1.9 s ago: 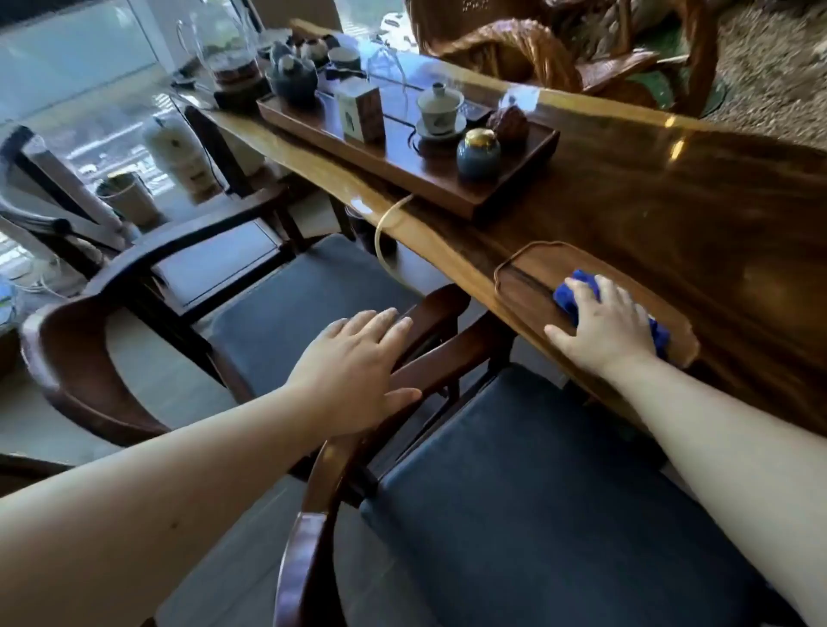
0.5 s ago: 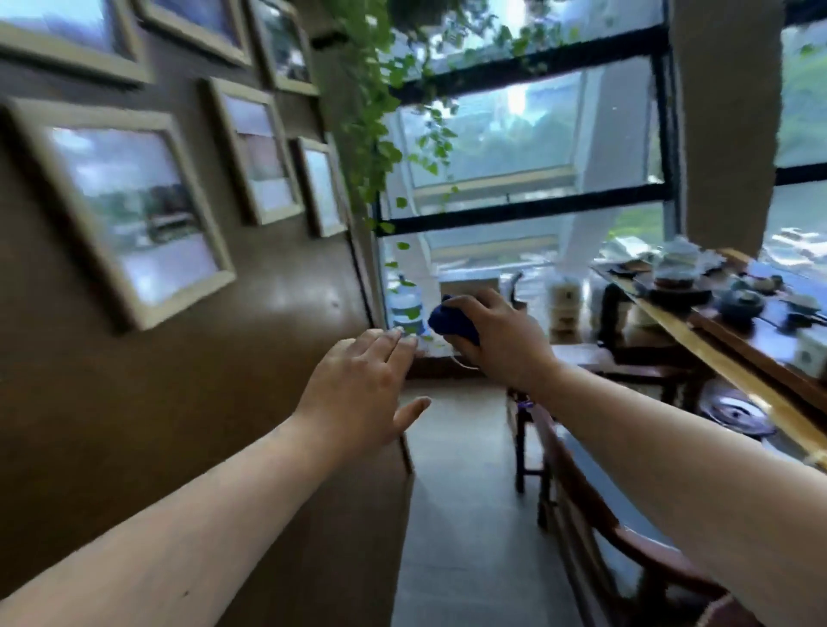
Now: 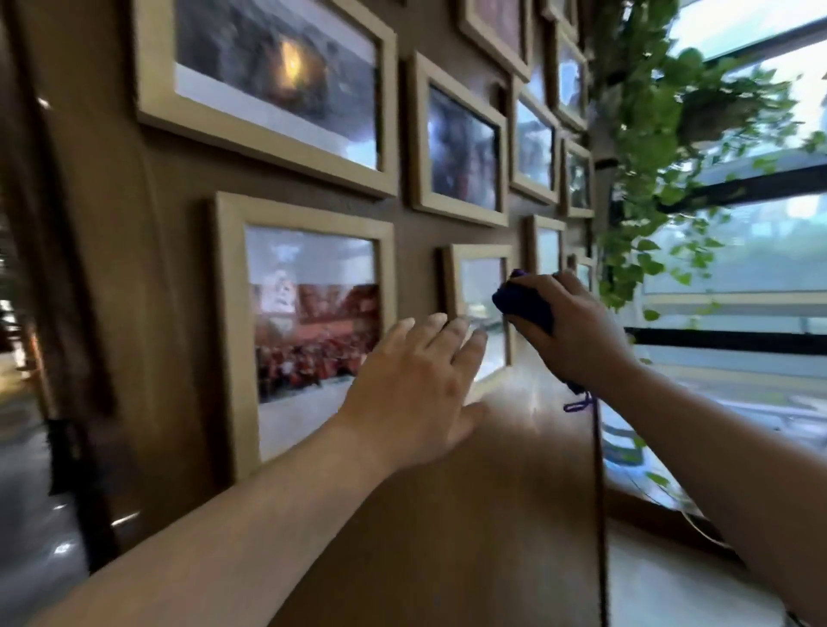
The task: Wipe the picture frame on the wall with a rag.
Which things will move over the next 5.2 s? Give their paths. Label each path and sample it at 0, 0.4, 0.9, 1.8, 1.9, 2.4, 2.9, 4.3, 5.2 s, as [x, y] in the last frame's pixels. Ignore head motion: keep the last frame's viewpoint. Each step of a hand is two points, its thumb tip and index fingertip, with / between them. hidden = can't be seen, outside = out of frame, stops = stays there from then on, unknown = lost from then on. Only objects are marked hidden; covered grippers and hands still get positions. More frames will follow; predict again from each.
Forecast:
blue rag: [525, 305] [429, 162] outside outside outside [238, 63] [351, 125] [492, 146] [463, 147]
left hand: [484, 405]/[473, 332] [404, 233]/[390, 147] [265, 82]/outside [250, 116]/outside [251, 114]/outside [250, 102]/outside [242, 120]/outside [456, 194]/[434, 99] [448, 200]/[430, 103]
right hand: [508, 315]/[514, 279] [414, 177]/[422, 126] outside outside [187, 7]/outside [236, 82]/[230, 43] [349, 140]/[345, 119] [488, 126]/[489, 110] [461, 133]/[462, 112]

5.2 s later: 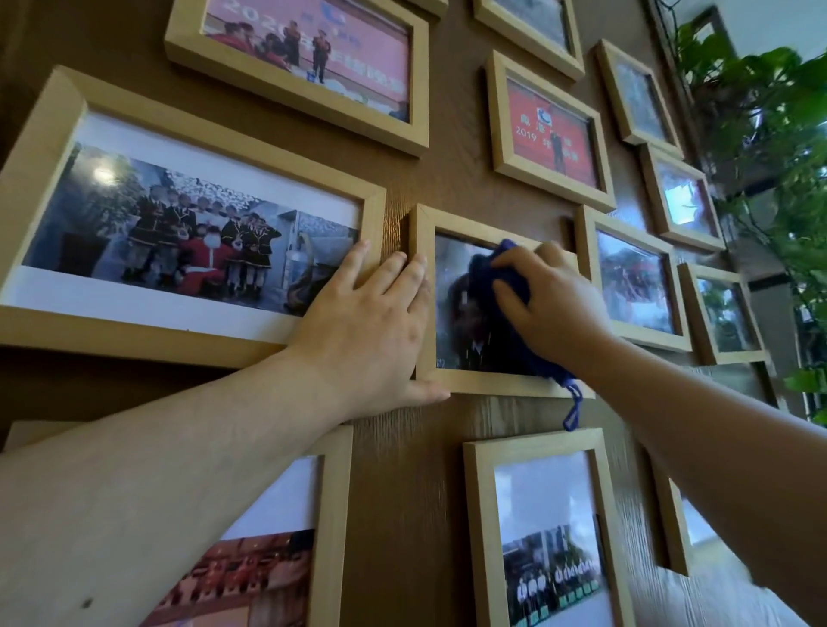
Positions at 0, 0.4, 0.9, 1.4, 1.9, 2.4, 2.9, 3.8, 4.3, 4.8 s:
blue rag: [500, 300] [562, 316] [490, 323] [485, 339] [518, 331] [609, 353] [657, 315] [611, 261] [665, 286] [648, 286]
left hand: [459, 384]/[431, 257] [458, 383]/[432, 257] [459, 381]/[433, 258] [459, 383]/[432, 258] [471, 383]/[441, 271] [557, 396]/[529, 288] [621, 353]/[584, 273] [641, 326]/[597, 255] stops
right hand: [494, 285]/[495, 258] [555, 303]/[556, 283] [485, 333]/[478, 306] [489, 365]/[477, 340] [510, 351]/[503, 330] [607, 368]/[599, 345] [652, 315]/[645, 292] [616, 242]/[613, 225] [666, 262]/[663, 248] [643, 270]/[640, 254]

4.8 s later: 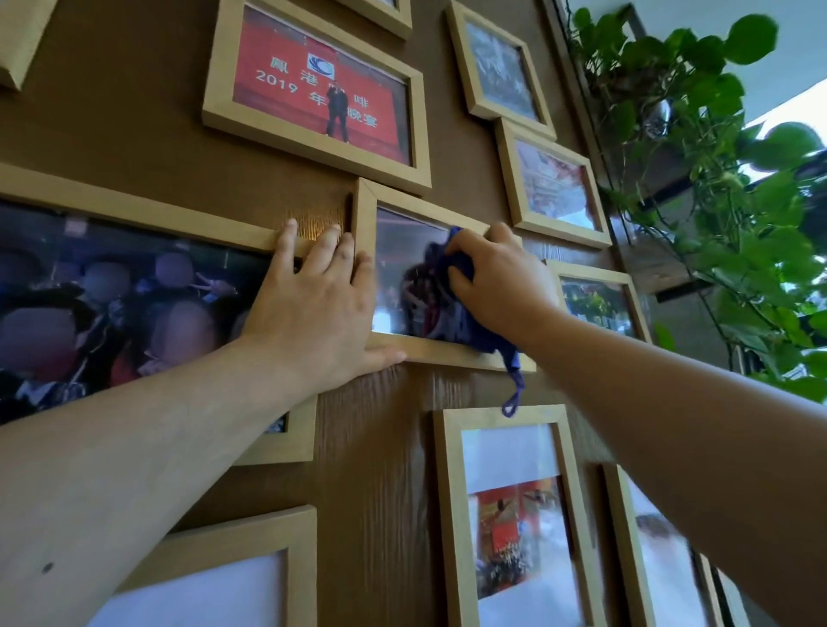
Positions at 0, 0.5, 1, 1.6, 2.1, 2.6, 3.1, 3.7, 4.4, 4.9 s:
blue rag: [463, 287] [420, 305] [500, 325] [531, 319] [574, 305] [645, 303] [589, 313] [638, 331] [636, 339] [594, 351]
left hand: [416, 344]/[369, 241] [413, 345]/[369, 239] [413, 347]/[365, 245] [406, 356]/[366, 254] [510, 382]/[478, 265] [607, 370]/[574, 293] [603, 375]/[561, 293] [598, 373]/[566, 288] [595, 374]/[563, 289] [604, 376]/[562, 291]
right hand: [451, 266]/[451, 244] [413, 297]/[407, 273] [491, 331]/[477, 314] [525, 325]/[516, 302] [563, 297]/[558, 276] [636, 288]/[633, 270] [580, 298]/[578, 277] [634, 314]/[634, 300] [630, 335]/[625, 319] [595, 357]/[580, 343]

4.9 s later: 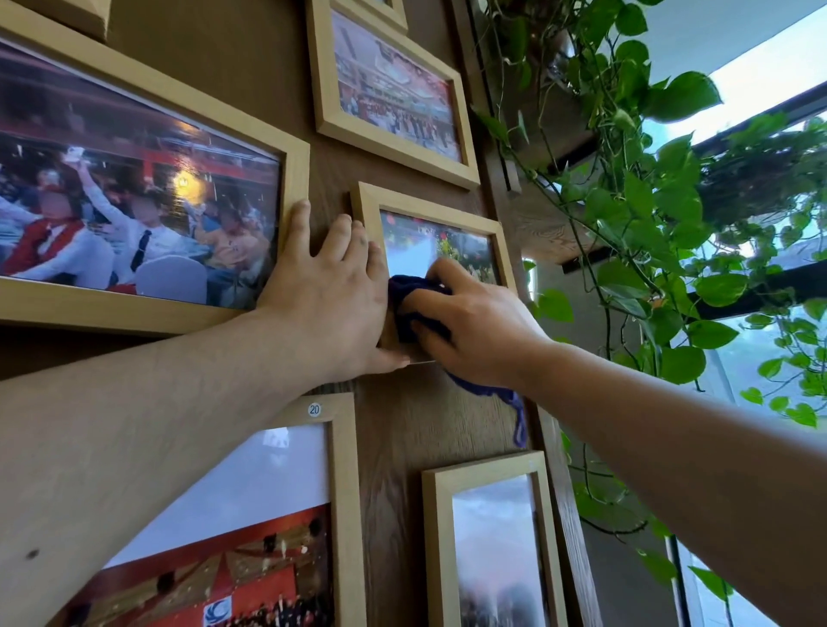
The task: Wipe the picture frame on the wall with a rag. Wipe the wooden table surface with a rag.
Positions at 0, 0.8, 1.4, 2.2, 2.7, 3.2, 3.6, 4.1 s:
blue rag: [419, 314] [513, 326] [508, 305] hidden hidden hidden hidden hidden
left hand: [423, 349]/[377, 228] [413, 350]/[373, 229] [421, 386]/[376, 256] unknown
right hand: [415, 323]/[404, 304] [506, 321]/[498, 307] [495, 309]/[491, 288] unknown

